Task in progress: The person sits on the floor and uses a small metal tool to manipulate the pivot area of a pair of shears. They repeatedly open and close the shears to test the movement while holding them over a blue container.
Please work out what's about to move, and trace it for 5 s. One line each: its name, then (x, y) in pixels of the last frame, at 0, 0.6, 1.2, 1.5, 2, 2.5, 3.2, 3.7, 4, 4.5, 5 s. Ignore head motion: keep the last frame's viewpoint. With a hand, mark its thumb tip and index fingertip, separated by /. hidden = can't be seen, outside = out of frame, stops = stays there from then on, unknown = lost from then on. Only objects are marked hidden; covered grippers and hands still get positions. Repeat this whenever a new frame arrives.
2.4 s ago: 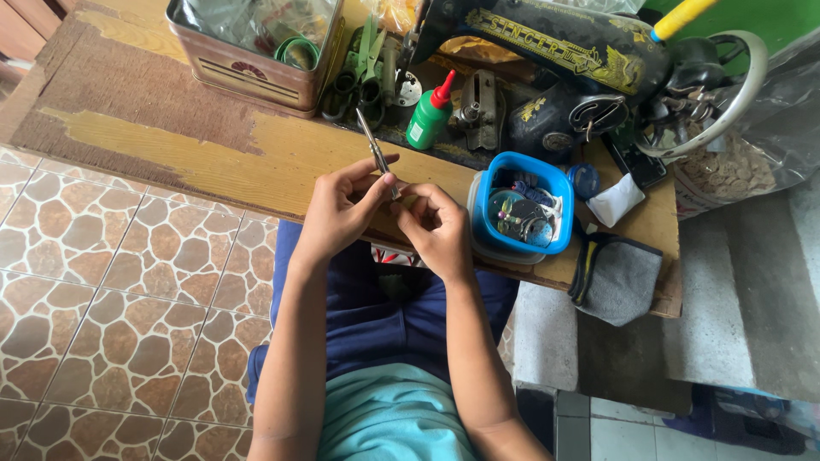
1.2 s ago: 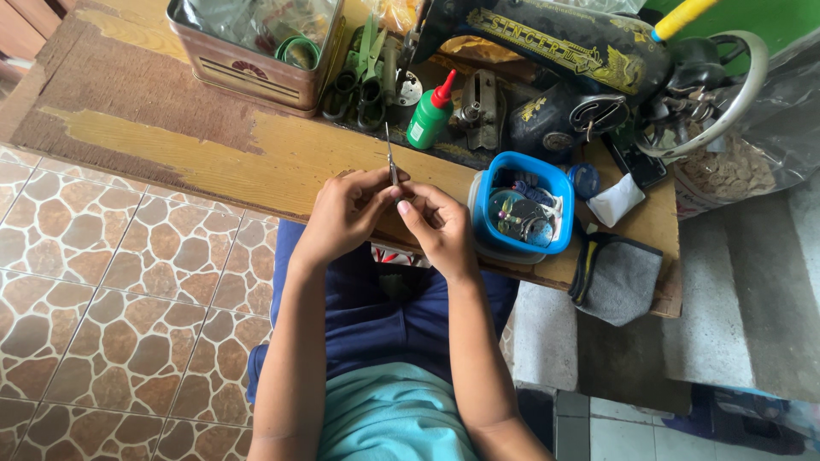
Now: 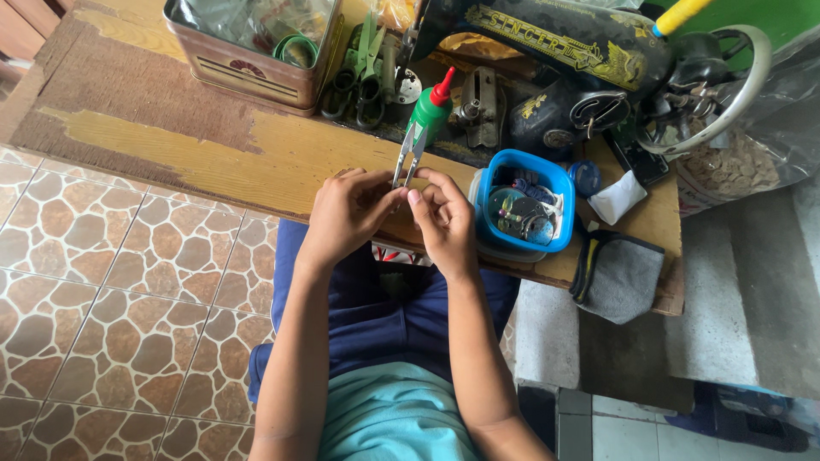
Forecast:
small metal thread snips: (409, 158) (415, 176) (412, 183) (408, 178) (409, 177) (410, 178) (409, 178) (404, 174) (400, 165) (406, 183) (411, 197)
left hand: (404, 194)/(395, 174) (406, 201)/(401, 180) (403, 204)/(403, 174) (396, 200)/(395, 171) (394, 200)/(395, 174) (393, 200)/(395, 172) (395, 200)/(397, 175) (397, 197)/(396, 173) (390, 186)/(396, 185) (387, 186)/(386, 207) (398, 201)/(390, 209)
right hand: (412, 194)/(413, 175) (415, 191)/(411, 185) (414, 194)/(405, 187) (413, 198)/(403, 184) (412, 200)/(404, 186) (413, 200)/(404, 189) (414, 201)/(404, 189) (414, 198)/(412, 178) (409, 200)/(406, 177) (414, 199)/(404, 180) (413, 208)/(407, 194)

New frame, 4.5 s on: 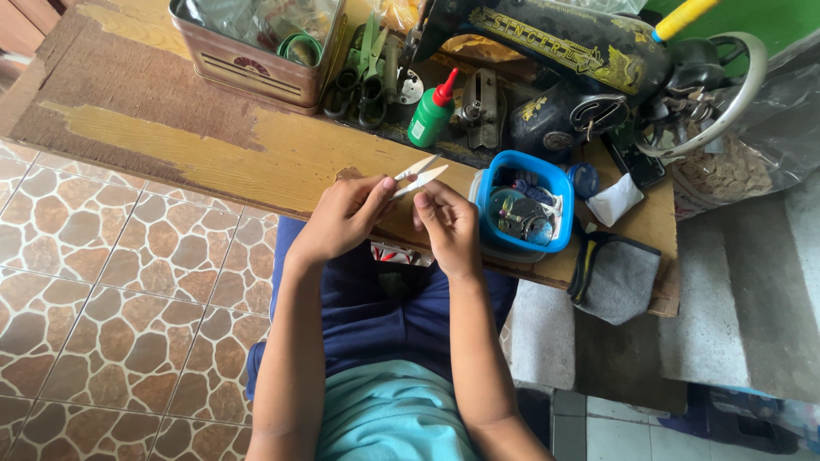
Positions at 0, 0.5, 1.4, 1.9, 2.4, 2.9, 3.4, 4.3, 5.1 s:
small metal thread snips: (410, 181) (414, 194) (413, 195) (411, 190) (427, 178) (406, 173) (405, 188) (424, 170) (408, 184)
left hand: (392, 183)/(389, 204) (402, 199)/(393, 206) (405, 213)/(399, 202) (408, 208)/(403, 187) (412, 212)/(403, 179) (408, 219)/(391, 190) (380, 201)/(380, 180) (385, 164)/(385, 162) (385, 174)/(386, 169)
right hand: (417, 197)/(407, 178) (416, 205)/(410, 192) (415, 199)/(410, 193) (417, 194)/(413, 179) (436, 180)/(428, 166) (405, 185)/(398, 169) (408, 192)/(394, 185) (428, 174)/(412, 169) (418, 181)/(395, 177)

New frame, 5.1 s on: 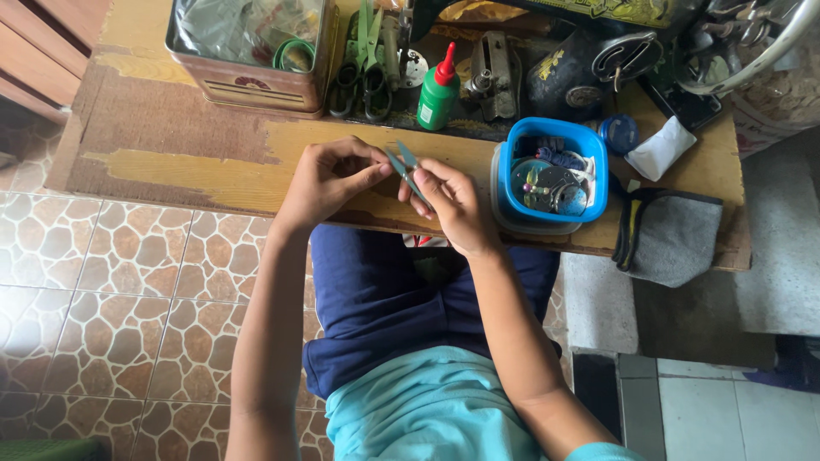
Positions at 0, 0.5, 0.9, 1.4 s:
right hand: (419, 173)/(396, 171) (394, 195)/(400, 167) (398, 189)/(401, 159) (394, 194)/(391, 168)

